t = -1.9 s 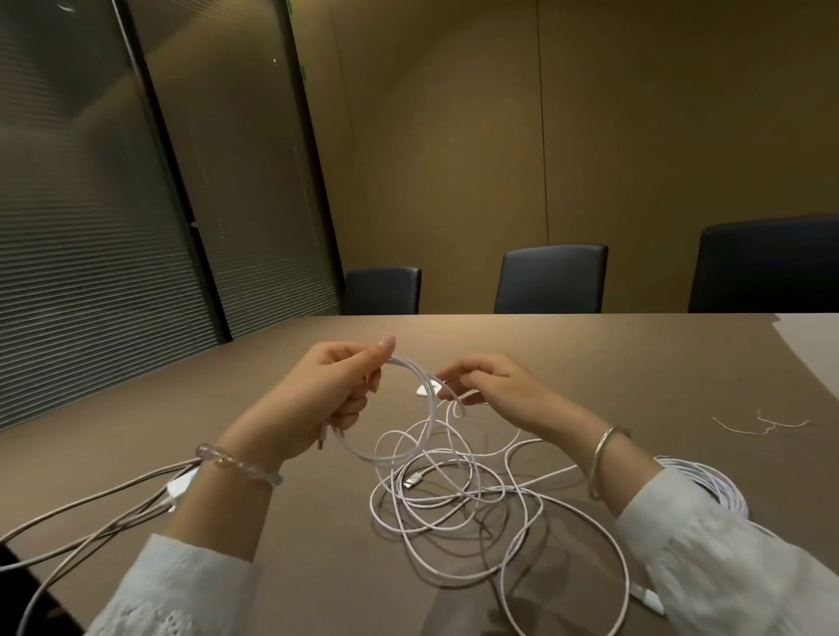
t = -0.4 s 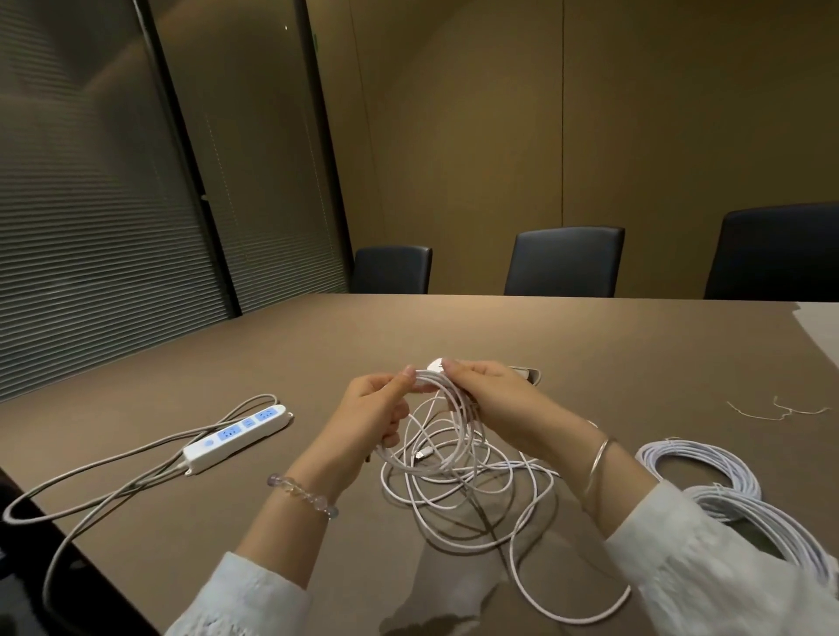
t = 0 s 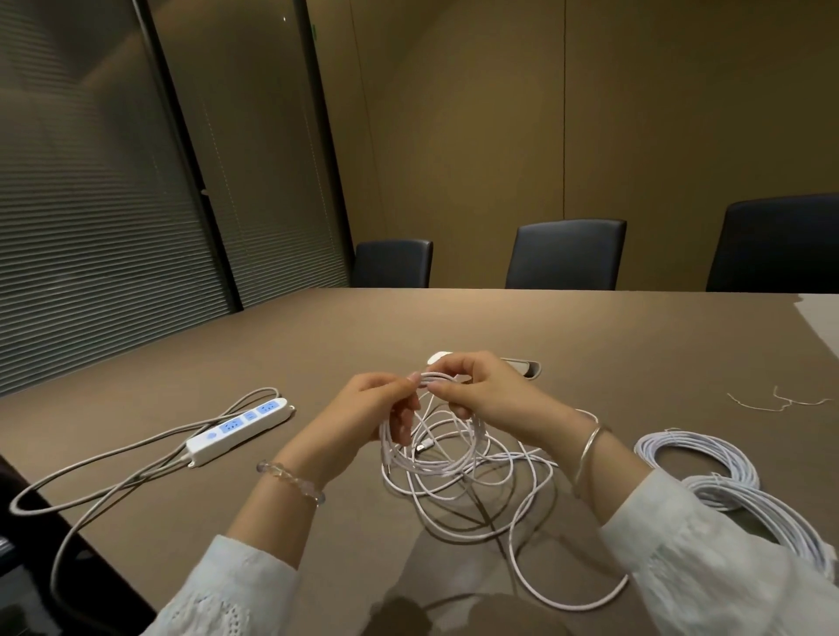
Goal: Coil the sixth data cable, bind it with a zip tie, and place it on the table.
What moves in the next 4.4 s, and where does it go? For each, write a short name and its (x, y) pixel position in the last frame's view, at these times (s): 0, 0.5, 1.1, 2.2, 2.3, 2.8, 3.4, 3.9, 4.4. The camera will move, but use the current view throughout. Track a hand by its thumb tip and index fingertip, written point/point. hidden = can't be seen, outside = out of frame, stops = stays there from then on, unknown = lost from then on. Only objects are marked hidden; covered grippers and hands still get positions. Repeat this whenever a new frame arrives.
white data cable: (439, 439) (418, 396) (409, 377) (411, 363) (423, 384) (428, 408) (437, 425) (417, 391) (377, 349)
left hand: (420, 378)/(419, 407) (348, 308)/(345, 339) (329, 309)/(333, 339) (338, 291)/(343, 324) (368, 297)/(376, 331) (382, 311)/(391, 343) (394, 336)/(404, 366) (354, 303)/(357, 345) (287, 280)/(305, 314)
right hand: (428, 384)/(418, 384) (455, 412)/(440, 417) (472, 333)/(460, 331) (472, 316)/(464, 316) (451, 318)/(453, 319) (445, 344)/(439, 365) (428, 360)/(429, 371) (433, 366)/(430, 377) (449, 404)/(451, 427)

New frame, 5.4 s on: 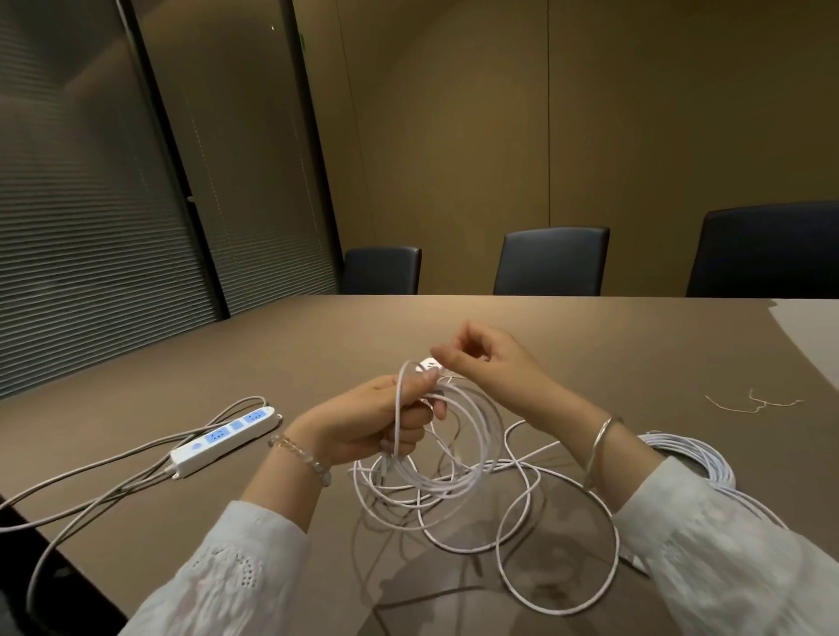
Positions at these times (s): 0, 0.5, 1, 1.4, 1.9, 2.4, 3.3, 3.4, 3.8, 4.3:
white data cable: (452, 452) (442, 446) (446, 427) (450, 438) (421, 376) (353, 340) (373, 340) (378, 338) (390, 353) (362, 417)
left hand: (442, 370)/(443, 414) (355, 383)/(380, 402) (413, 368)/(412, 382) (418, 323)/(426, 352) (362, 270)/(333, 320) (257, 260)/(251, 311) (275, 254)/(271, 302) (279, 248)/(273, 297) (273, 247)/(256, 309) (293, 318)/(269, 364)
right hand: (432, 352)/(443, 359) (441, 357)/(457, 391) (443, 336)/(454, 372) (438, 343)/(453, 379) (417, 415)/(418, 404) (460, 368)/(462, 400) (383, 514)/(373, 515) (384, 507)/(374, 507) (382, 455)/(360, 453) (389, 361)/(387, 383)

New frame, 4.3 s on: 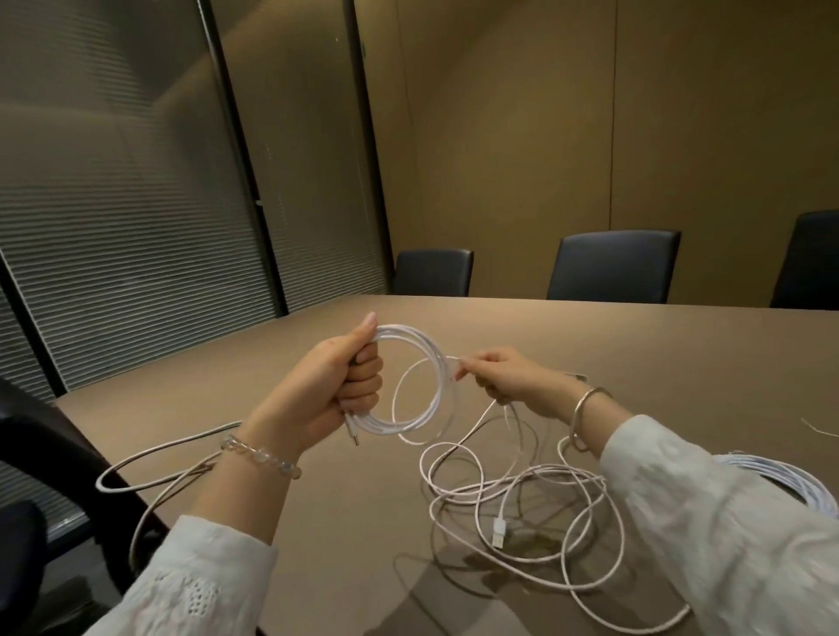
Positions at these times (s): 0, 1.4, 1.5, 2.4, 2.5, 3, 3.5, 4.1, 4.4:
white data cable: (433, 413) (486, 433) (491, 444) (463, 407) (440, 386) (398, 352) (437, 387) (489, 469) (491, 461)
left hand: (376, 315)/(355, 357) (437, 341)/(417, 379) (448, 348)/(427, 387) (395, 334)/(388, 366) (365, 320)/(364, 354) (310, 303)/(326, 334) (425, 327)/(423, 367) (457, 366)/(431, 394) (448, 359)/(423, 392)
right hand: (456, 361)/(454, 382) (496, 347)/(479, 365) (505, 337)/(486, 355) (501, 354)/(488, 370) (484, 392)/(488, 403) (514, 403)/(517, 418) (436, 401)/(429, 398) (462, 392)/(473, 424) (475, 378)/(472, 401)

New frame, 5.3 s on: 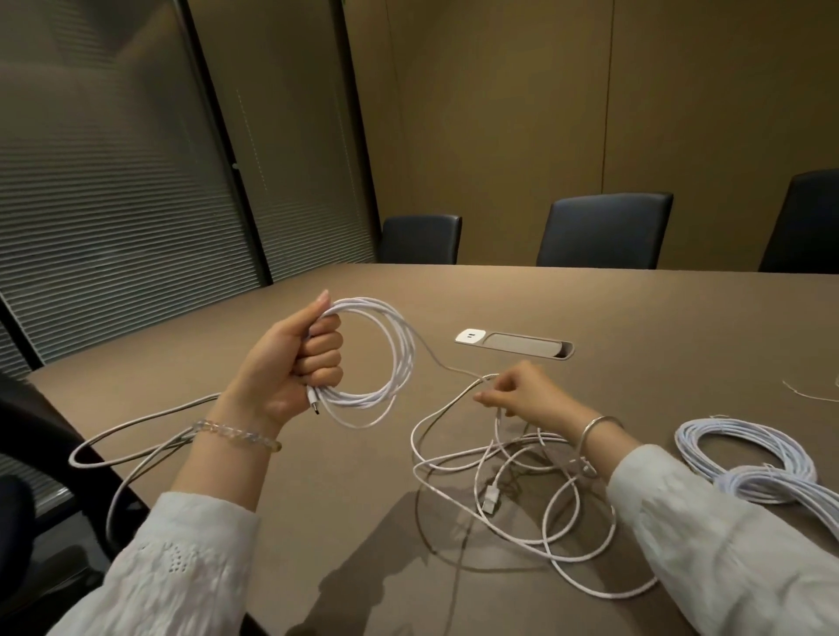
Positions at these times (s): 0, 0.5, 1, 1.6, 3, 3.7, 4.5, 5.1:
white data cable: (404, 374) (455, 417) (470, 425) (461, 390) (436, 382) (462, 341) (556, 445) (553, 383)
left hand: (330, 295)/(313, 334) (416, 315)/(385, 348) (446, 315)/(432, 368) (401, 281)/(408, 322) (391, 285)/(410, 322) (434, 248)/(433, 291) (576, 344)/(560, 385) (418, 321)/(437, 353)
right hand: (472, 396)/(490, 412) (453, 357)/(459, 372) (458, 342)/(458, 331) (480, 365)/(473, 395) (509, 456)/(500, 429) (529, 398)/(523, 392) (546, 374)/(546, 321) (599, 317)/(588, 321)

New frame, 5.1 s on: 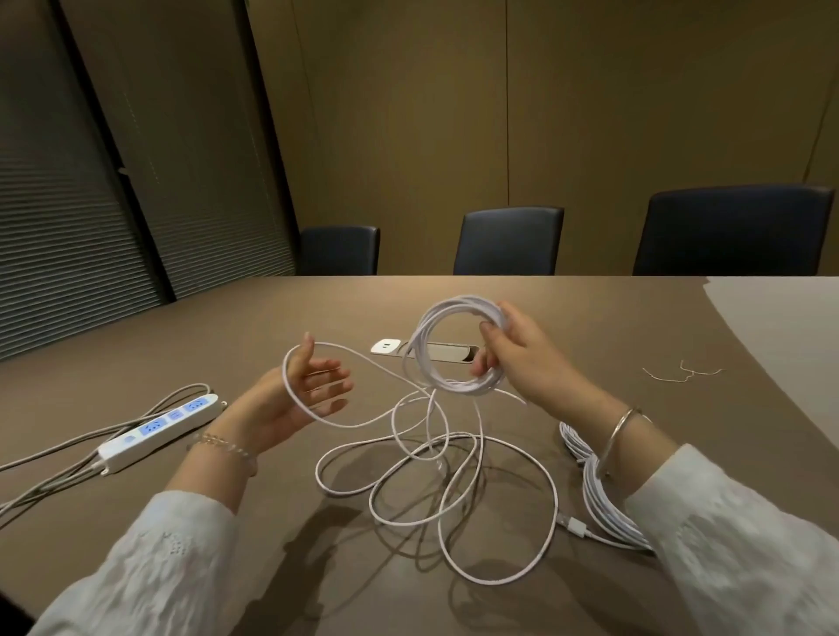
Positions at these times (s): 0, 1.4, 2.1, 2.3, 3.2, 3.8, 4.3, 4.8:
white data cable: (446, 387) (344, 329) (362, 366) (357, 391) (384, 414) (401, 416) (423, 413) (446, 385)
left hand: (314, 336)/(338, 367) (261, 239)/(239, 284) (305, 290)/(274, 330) (328, 305)/(302, 343) (355, 350)/(331, 353) (379, 324)/(361, 348) (397, 322)/(388, 345) (418, 319)/(418, 326)
right hand: (480, 322)/(470, 327) (452, 378)/(451, 380) (399, 355)/(378, 338) (376, 383)/(361, 367) (390, 367)/(399, 347) (415, 376)/(414, 340) (448, 336)/(444, 345) (464, 342)/(458, 319)

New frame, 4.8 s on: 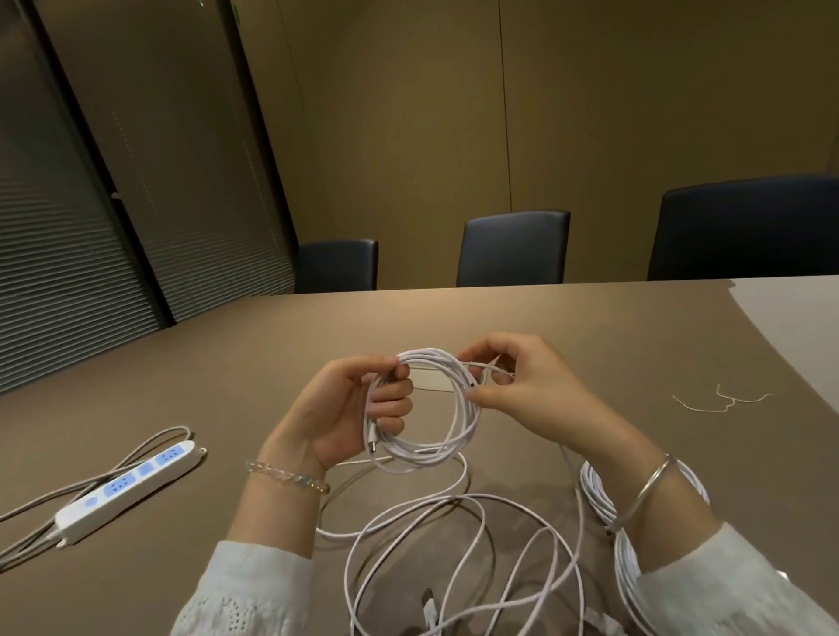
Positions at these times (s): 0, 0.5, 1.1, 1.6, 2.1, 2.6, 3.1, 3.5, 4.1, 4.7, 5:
white data cable: (439, 446) (424, 391) (367, 384) (446, 450) (421, 424) (388, 381) (394, 381) (418, 399) (338, 380) (421, 424) (440, 445)
left hand: (403, 365)/(402, 375) (356, 328)/(363, 348) (313, 334)/(317, 358) (448, 369)/(442, 387) (351, 334)/(355, 367) (296, 330)/(315, 354) (314, 319)/(336, 349) (361, 325)/(376, 359) (233, 372)/(263, 378) (395, 339)/(399, 368) (416, 345)/(424, 380)
right hand: (460, 389)/(451, 362) (479, 414)/(476, 404) (470, 408)/(471, 415) (420, 389)/(430, 379) (488, 385)/(497, 386) (447, 403)/(432, 406) (461, 348)/(449, 337) (458, 348)/(441, 336) (471, 406)/(475, 414) (422, 390)/(423, 392) (435, 368)/(441, 368)

